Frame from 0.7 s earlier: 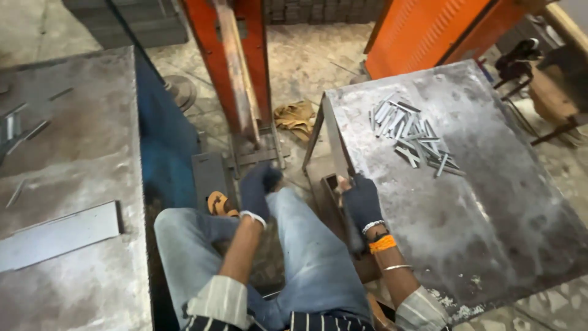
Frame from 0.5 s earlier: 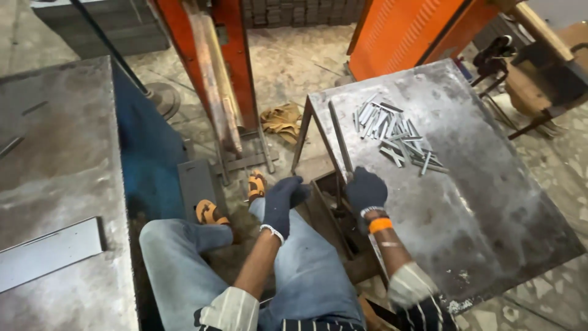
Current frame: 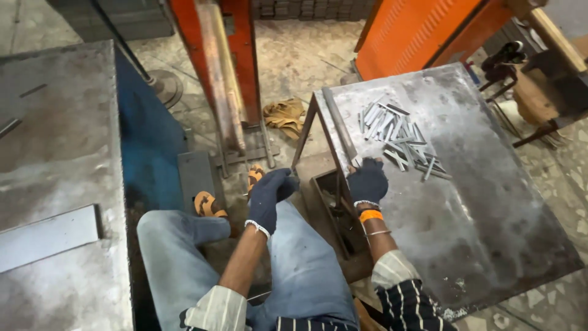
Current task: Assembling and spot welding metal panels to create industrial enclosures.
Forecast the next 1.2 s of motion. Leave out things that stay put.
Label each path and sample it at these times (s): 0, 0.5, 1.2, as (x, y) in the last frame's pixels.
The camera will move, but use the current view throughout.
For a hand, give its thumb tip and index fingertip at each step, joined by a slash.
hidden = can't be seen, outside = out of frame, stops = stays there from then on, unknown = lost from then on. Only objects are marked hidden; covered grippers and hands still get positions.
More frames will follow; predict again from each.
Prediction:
rectangular grey sheet metal panel: (41, 239) (41, 239) (75, 236)
left hand: (279, 174)/(288, 172) (115, 217)/(118, 210) (99, 229)/(40, 217)
right hand: (348, 168)/(362, 164) (149, 238)/(163, 227) (136, 245)/(148, 240)

